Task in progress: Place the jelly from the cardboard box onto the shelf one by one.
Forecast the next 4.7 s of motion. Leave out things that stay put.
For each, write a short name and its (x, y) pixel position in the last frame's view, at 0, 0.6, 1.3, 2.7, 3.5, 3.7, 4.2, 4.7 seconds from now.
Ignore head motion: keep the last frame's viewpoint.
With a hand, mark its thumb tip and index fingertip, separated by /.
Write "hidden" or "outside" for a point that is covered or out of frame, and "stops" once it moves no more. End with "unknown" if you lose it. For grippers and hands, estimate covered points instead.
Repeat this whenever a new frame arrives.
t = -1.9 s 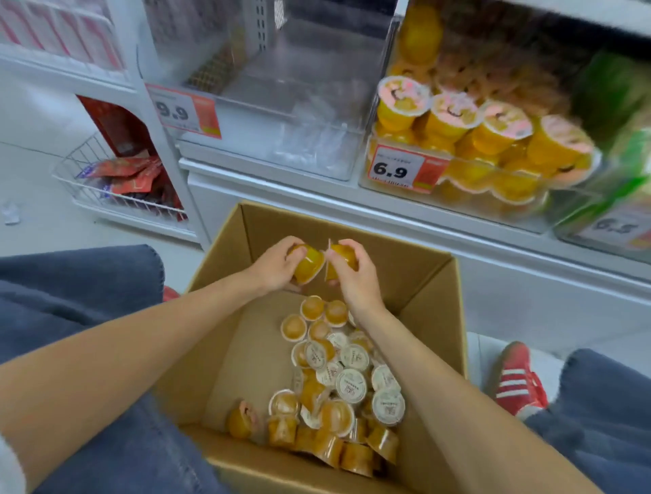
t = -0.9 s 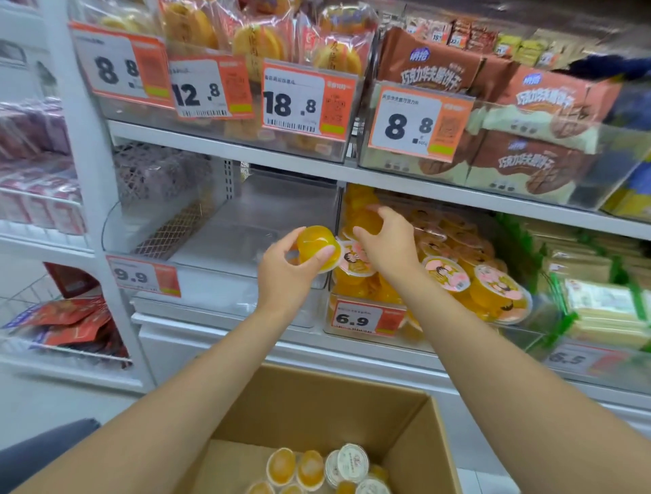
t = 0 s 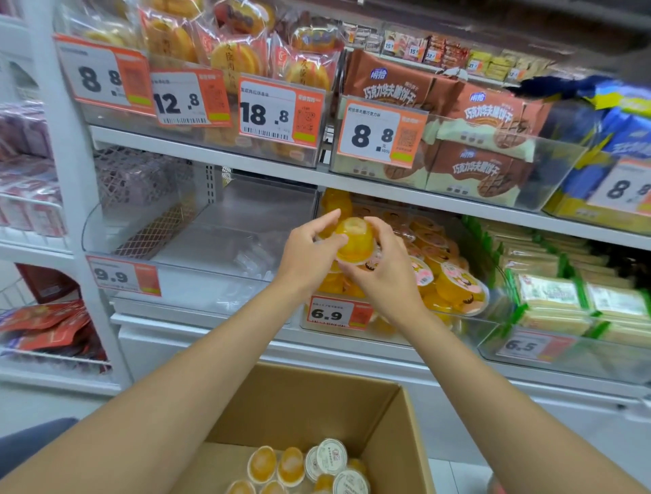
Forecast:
yellow jelly cup with pink lid: (354, 239) (378, 212) (365, 203) stops
yellow jelly cup with pink lid: hidden hidden hidden hidden outside outside outside (331, 348)
left hand: (345, 236)/(339, 209) (333, 251)/(324, 247) (330, 245)/(326, 246) (299, 308)/(294, 312) outside outside (263, 480)/(250, 478) (316, 316)/(326, 344)
right hand: (336, 258)/(363, 219) (363, 224)/(387, 211) (357, 207)/(373, 196) (351, 304)/(345, 301) outside outside (291, 493)/(283, 469) (320, 356)/(340, 316)

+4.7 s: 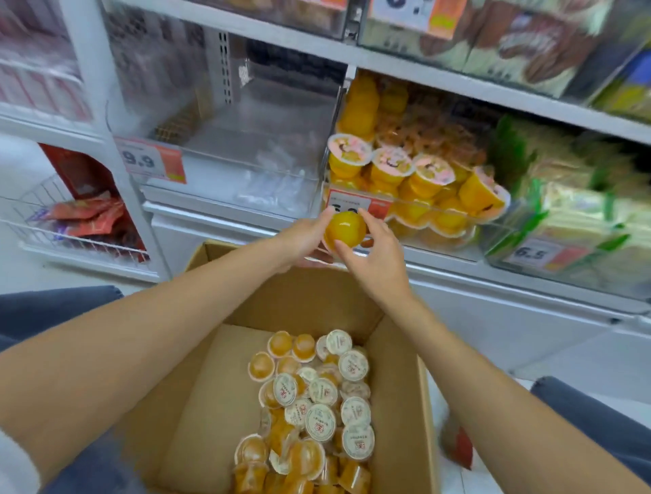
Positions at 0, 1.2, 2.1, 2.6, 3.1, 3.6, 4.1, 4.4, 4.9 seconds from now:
yellow jelly cup with pink lid: (346, 229) (399, 115) (394, 111) stops
orange jelly cup with white lid: (261, 366) (261, 366) (261, 366) (261, 366) (267, 368) (259, 344) (227, 184) (213, 111) (214, 125)
orange jelly cup with white lid: (287, 388) (287, 388) (287, 388) (287, 388) (287, 388) (287, 351) (273, 189) (251, 109) (240, 127)
left hand: (333, 207)/(341, 237) (338, 126)/(331, 137) (328, 166)/(319, 178) (261, 351)/(260, 351) (266, 373)/(270, 354) (263, 348)/(259, 343) (247, 202)/(231, 172) (225, 128)/(212, 96) (220, 135)/(218, 127)
right hand: (335, 243)/(357, 209) (393, 118)/(410, 103) (385, 171)/(377, 167) (354, 363)/(348, 346) (285, 363)/(292, 355) (278, 353)/(294, 331) (252, 202)/(290, 168) (231, 117)/(264, 102) (231, 138)/(242, 134)

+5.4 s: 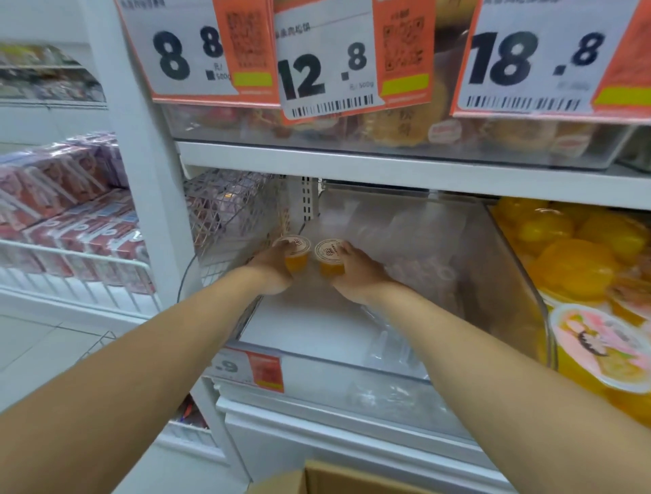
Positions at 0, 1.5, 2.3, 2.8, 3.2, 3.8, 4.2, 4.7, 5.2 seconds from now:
orange jelly cup with white lid: hidden outside outside (420, 487) (319, 273) (294, 281) (292, 274) (294, 271) (277, 272)
orange jelly cup with white lid: hidden hidden outside outside (431, 257) (371, 249) (366, 258) stops
left hand: (283, 274)/(293, 238) outside outside outside/(423, 485) (335, 311)/(314, 260) (296, 309)/(287, 256) (284, 289)/(285, 256) (303, 287)/(289, 262) (401, 422)/(393, 424)
right hand: (323, 267)/(338, 245) outside outside outside/(486, 427) (408, 281)/(428, 250) (343, 248)/(374, 245) (359, 264)/(369, 251) (371, 256)/(365, 248) (441, 419)/(437, 413)

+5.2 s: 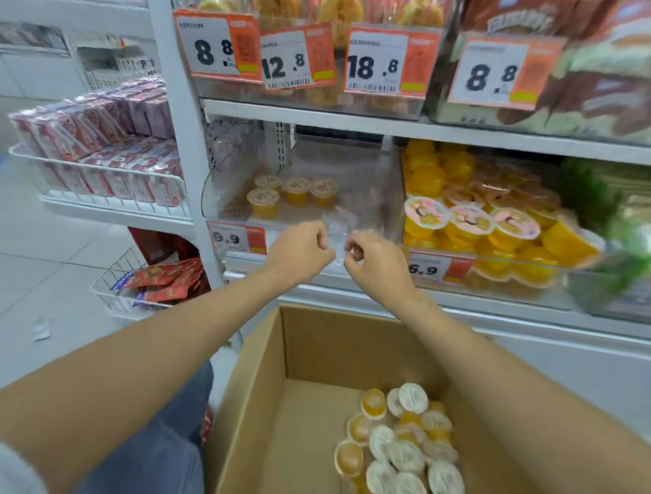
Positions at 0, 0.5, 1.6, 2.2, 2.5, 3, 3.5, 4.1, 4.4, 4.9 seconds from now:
orange jelly cup with white lid: (373, 403) (373, 403) (369, 353) (298, 190) (296, 197) (295, 206) stops
orange jelly cup with white lid: (413, 397) (413, 397) (403, 340) (332, 194) (315, 218) (321, 209) stops
left hand: (328, 252)/(323, 251) (367, 400)/(368, 398) (378, 360)/(369, 342) (314, 204)/(303, 185) (306, 207)/(297, 193) (302, 220)/(291, 197) (296, 216)/(291, 195) (342, 302)/(338, 301) (347, 393)/(353, 393) (361, 440)/(368, 417)
right hand: (349, 254)/(348, 253) (426, 412)/(422, 400) (394, 358)/(404, 326) (319, 202)/(336, 184) (301, 217)/(312, 209) (325, 212)/(330, 201) (326, 206)/(323, 201) (389, 312)/(384, 309) (432, 416)/(428, 420) (406, 430)/(404, 409)

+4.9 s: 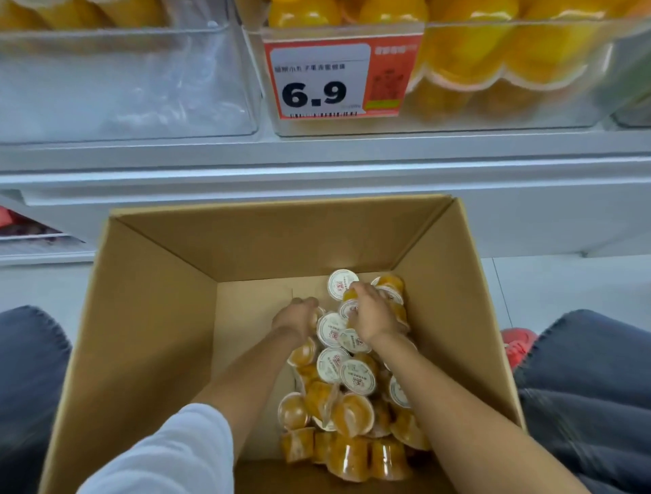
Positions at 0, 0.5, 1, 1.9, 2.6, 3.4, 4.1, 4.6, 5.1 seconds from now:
orange jelly cup with white lid: (314, 318) (283, 280) (35, 121) outside outside stops
orange jelly cup with white lid: (351, 308) (334, 277) (108, 94) (37, 36) stops
orange jelly cup with white lid: hidden (309, 310) (309, 310) (309, 310) (309, 310) (309, 313) (281, 281) (38, 72) outside
orange jelly cup with white lid: (343, 284) (343, 284) (343, 284) (343, 284) (343, 284) (343, 284) (322, 274) (138, 102) outside
left hand: (308, 327)/(316, 301) (283, 282)/(279, 270) (89, 160)/(51, 63) (26, 75)/outside outside (315, 319)/(301, 299) (277, 283)/(266, 277) outside outside
right hand: (354, 310)/(352, 289) (342, 260)/(336, 254) (22, 103)/(142, 49) (74, 57)/(84, 39) outside (348, 293)/(353, 284) (308, 296)/(331, 254) (100, 169)/(119, 59) outside

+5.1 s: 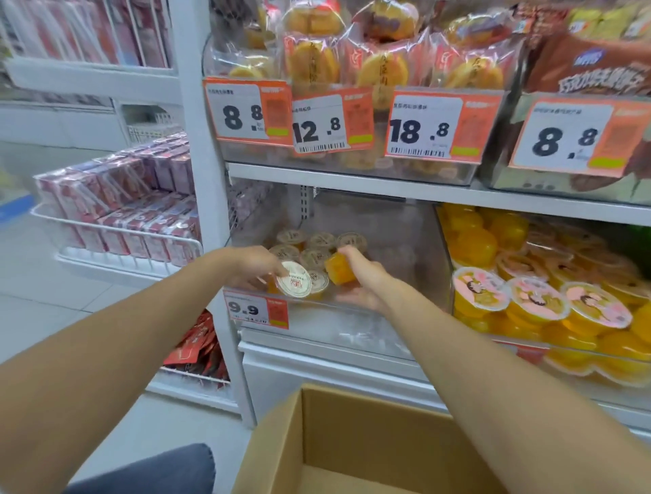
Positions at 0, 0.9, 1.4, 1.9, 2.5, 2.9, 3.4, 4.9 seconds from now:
orange jelly cup with white lid: (292, 279) (276, 289) (284, 297) hidden hidden hidden hidden hidden
orange jelly cup with white lid: (342, 267) (346, 289) (351, 289) stops
orange jelly cup with white lid: outside outside outside outside outside outside outside (314, 272)
orange jelly cup with white lid: outside outside outside outside outside outside outside (361, 274)
left hand: (284, 278)/(283, 283) (277, 286)/(276, 278) (269, 297)/(257, 299) (301, 302)/(277, 292) (323, 280)/(318, 281) (413, 479)/(406, 481) outside (331, 291)/(324, 261)
right hand: (333, 252)/(339, 267) (345, 272)/(338, 253) (304, 285)/(285, 275) (311, 284)/(304, 273) (359, 283)/(351, 280) (460, 475)/(446, 470) outside (375, 266)/(372, 271)

